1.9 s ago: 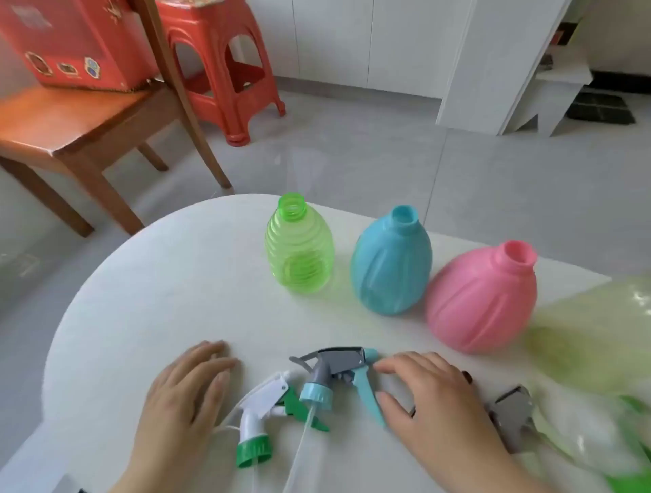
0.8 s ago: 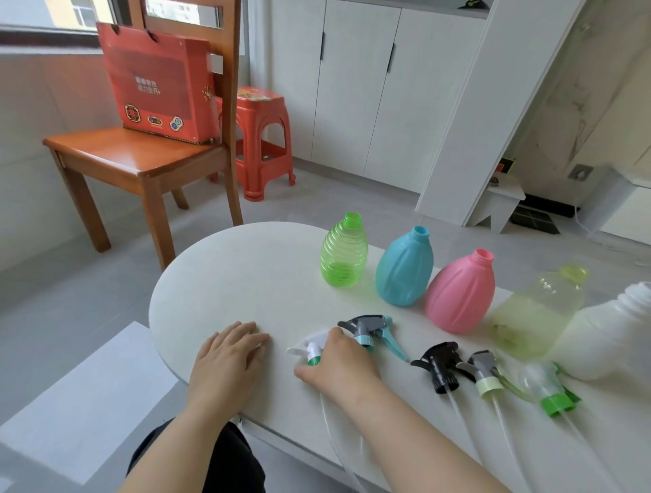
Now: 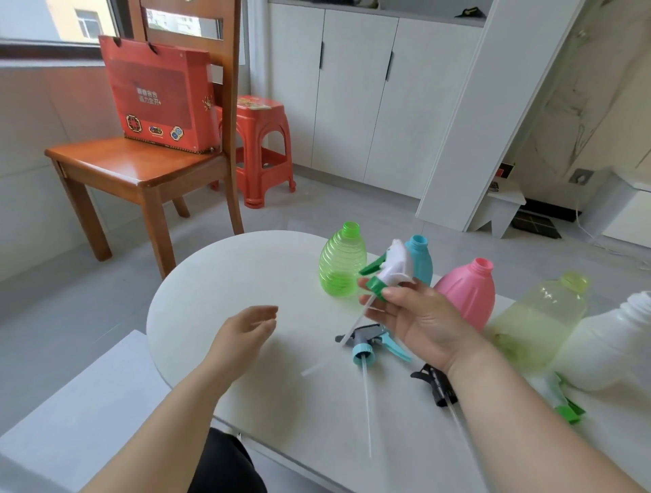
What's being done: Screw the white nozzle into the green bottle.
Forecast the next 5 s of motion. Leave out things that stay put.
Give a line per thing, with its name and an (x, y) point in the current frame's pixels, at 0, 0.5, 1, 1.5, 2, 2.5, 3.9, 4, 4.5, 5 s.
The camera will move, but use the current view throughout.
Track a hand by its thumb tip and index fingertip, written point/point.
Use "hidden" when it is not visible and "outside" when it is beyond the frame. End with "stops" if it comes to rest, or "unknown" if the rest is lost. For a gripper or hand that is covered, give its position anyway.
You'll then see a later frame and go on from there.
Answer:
green ribbed bottle: (343, 262) (343, 262) (340, 263) (300, 334) (317, 338) (314, 330) (321, 327) (321, 326) (318, 332) (315, 337)
white spray nozzle with green trigger: (393, 267) (451, 241) (479, 230) (495, 220) (414, 238) (356, 261) (372, 267) (376, 272) (361, 263) (327, 266)
left hand: (273, 317)/(282, 306) (352, 281)/(313, 234) (352, 279)/(330, 238) (318, 375)/(294, 314) (332, 378)/(316, 312) (331, 366)/(312, 300) (333, 375)/(305, 305) (329, 367)/(295, 300) (329, 382)/(302, 313) (329, 365)/(314, 297)
right hand: (374, 291)/(375, 278) (428, 261)/(433, 252) (464, 255)/(458, 242) (485, 237)/(471, 220) (386, 268)/(391, 252) (341, 299)/(336, 276) (333, 279)/(339, 283) (332, 276)/(342, 282) (325, 287)/(331, 283) (299, 299)/(304, 285)

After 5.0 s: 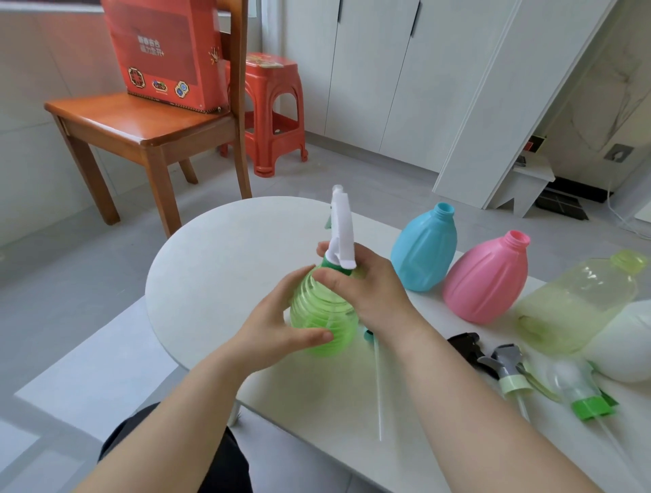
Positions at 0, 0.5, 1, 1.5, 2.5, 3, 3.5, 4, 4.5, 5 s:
green ribbed bottle: (323, 310) (336, 313) (339, 305) (340, 307) (338, 315) (344, 314) (334, 306) (360, 234) stops
white spray nozzle with green trigger: (341, 232) (352, 234) (352, 230) (356, 230) (360, 234) (369, 237) (353, 230) (393, 159) (382, 170) (375, 167)
left hand: (339, 341)/(324, 266) (349, 346)/(336, 271) (357, 338)/(325, 270) (355, 340)/(336, 275) (349, 349)/(337, 281) (353, 351)/(339, 284) (343, 339)/(317, 267) (328, 314)/(308, 269) (335, 316)/(323, 279) (335, 316)/(321, 280)
right hand: (308, 267)/(313, 251) (321, 270)/(328, 253) (334, 266)/(345, 257) (330, 265)/(339, 252) (319, 261)/(321, 268) (323, 275)/(322, 269) (325, 259)/(333, 250) (366, 181)/(367, 181) (362, 184)/(365, 188) (352, 189)/(364, 193)

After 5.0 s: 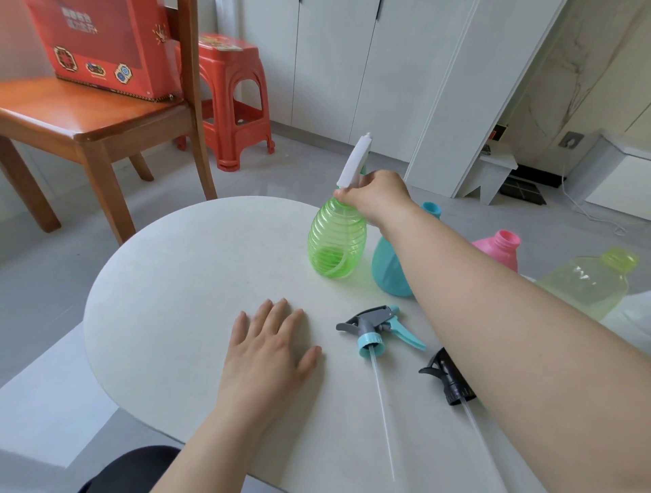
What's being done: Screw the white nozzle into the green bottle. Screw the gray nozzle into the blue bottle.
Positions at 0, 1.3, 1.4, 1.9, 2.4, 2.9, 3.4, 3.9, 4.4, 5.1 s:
blue bottle: (392, 267) (392, 267) (392, 267) (392, 267) (409, 251) (334, 308) (316, 325) (321, 318) (328, 314) (344, 311)
gray spray nozzle with blue trigger: (370, 323) (464, 265) (498, 259) (556, 246) (557, 246) (525, 208) (524, 131) (473, 124) (388, 230) (388, 230)
left hand: (317, 335)/(299, 294) (324, 349)/(324, 313) (352, 331)/(348, 288) (438, 262)/(399, 199) (433, 269)/(406, 212) (363, 341)/(339, 259) (339, 394)/(307, 293) (339, 383)/(310, 283) (348, 379)/(312, 275) (368, 367)/(315, 276)
right hand: (329, 189)/(343, 193) (452, 288)/(454, 281) (484, 282)/(494, 277) (525, 270)/(544, 260) (534, 280)/(544, 268) (498, 246)/(508, 233) (490, 168)/(499, 155) (443, 172)/(447, 155) (364, 267)/(365, 255) (361, 263)/(376, 257)

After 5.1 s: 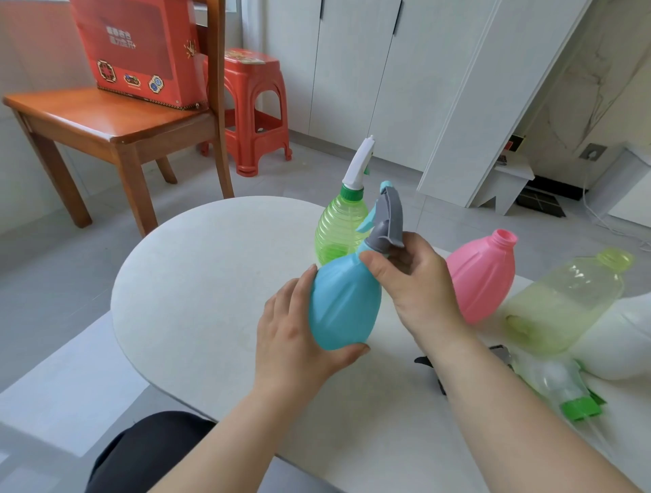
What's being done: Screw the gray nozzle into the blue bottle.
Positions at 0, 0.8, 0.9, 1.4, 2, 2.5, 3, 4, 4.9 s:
blue bottle: (345, 301) (353, 306) (352, 313) (364, 327) (381, 325) (381, 320) (380, 327) (387, 330) (388, 321)
gray spray nozzle with blue trigger: (384, 222) (406, 221) (404, 222) (398, 239) (426, 245) (428, 242) (419, 242) (447, 243) (474, 237)
left hand: (364, 351)/(317, 264) (369, 370)/(334, 284) (351, 366)/(332, 280) (381, 382)/(347, 281) (373, 357)/(352, 290) (407, 359)/(372, 288) (401, 364)/(382, 279) (402, 387)/(380, 294) (391, 385)/(369, 290)
right hand: (359, 251)/(371, 245) (378, 247)/(385, 241) (379, 257)/(380, 243) (353, 274)/(385, 256) (378, 274)/(388, 262) (386, 264)/(400, 270) (381, 279)/(381, 268) (394, 278)/(403, 282) (405, 260)/(429, 272)

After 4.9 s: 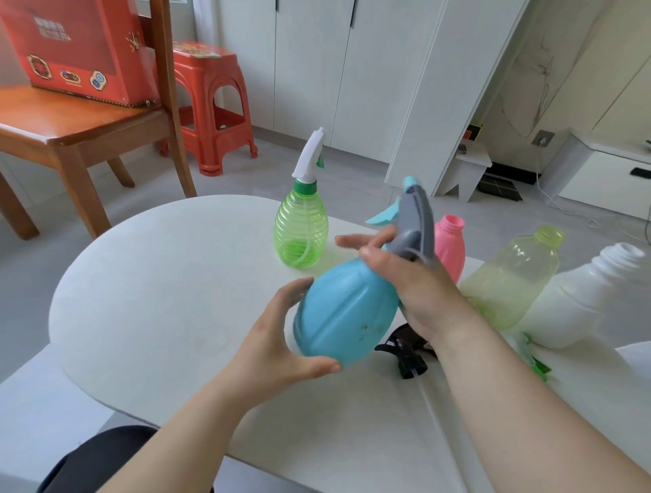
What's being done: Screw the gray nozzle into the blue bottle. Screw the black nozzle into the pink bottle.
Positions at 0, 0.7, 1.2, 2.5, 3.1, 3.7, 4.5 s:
blue bottle: (346, 312) (335, 334) (338, 327) (359, 248) (369, 242) stops
gray spray nozzle with blue trigger: (413, 223) (355, 247) (358, 243) (384, 176) stops
black spray nozzle: (407, 352) (407, 352) (407, 352) (407, 352) (411, 352) (413, 341) (613, 290)
left hand: (344, 375)/(322, 282) (352, 370)/(337, 286) (354, 373)/(330, 282) (334, 343)/(323, 296) (331, 343)/(321, 306) (326, 366)/(318, 327) (452, 282)/(433, 230)
right hand: (352, 250)/(373, 260) (306, 289)/(312, 276) (323, 286)/(329, 271) (355, 195)/(373, 187) (404, 337)/(413, 327) (396, 348)/(413, 355) (559, 307)/(550, 288)

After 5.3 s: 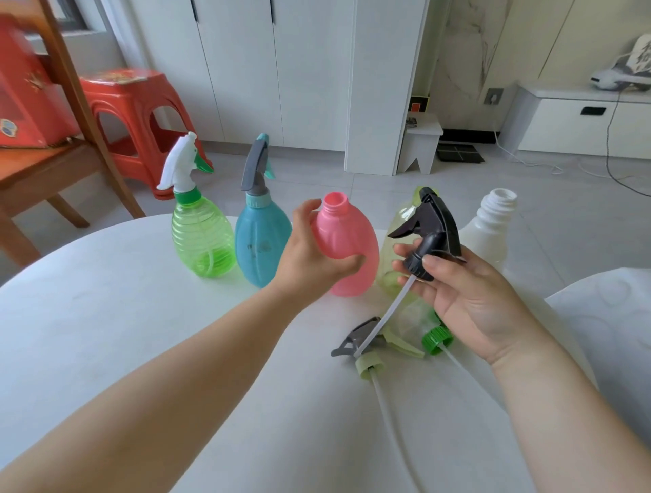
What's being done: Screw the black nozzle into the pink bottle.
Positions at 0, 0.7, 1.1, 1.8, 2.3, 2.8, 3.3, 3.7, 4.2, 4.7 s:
pink bottle: (345, 245) (177, 350) (184, 340) (184, 340) (188, 341) (185, 347) (212, 346) (239, 339) stops
black spray nozzle: (431, 232) (319, 194) (284, 120) (188, 187) (163, 248) (159, 253) (188, 249) (218, 246) (218, 241) (229, 249)
left hand: (360, 255)/(322, 199) (193, 371)/(159, 295) (196, 405)/(163, 307) (189, 403)/(164, 304) (209, 392)/(167, 310) (185, 380)/(183, 294) (211, 371)/(206, 286) (251, 357)/(223, 276) (250, 359)/(217, 291) (256, 365)/(232, 283)
right hand: (423, 265)/(409, 249) (321, 226)/(307, 206) (284, 141)/(277, 129) (186, 228)/(189, 206) (167, 294)/(149, 270) (162, 303)/(148, 281) (188, 301)/(176, 280) (196, 290)/(215, 278) (203, 286)/(203, 279) (203, 293)/(220, 271)

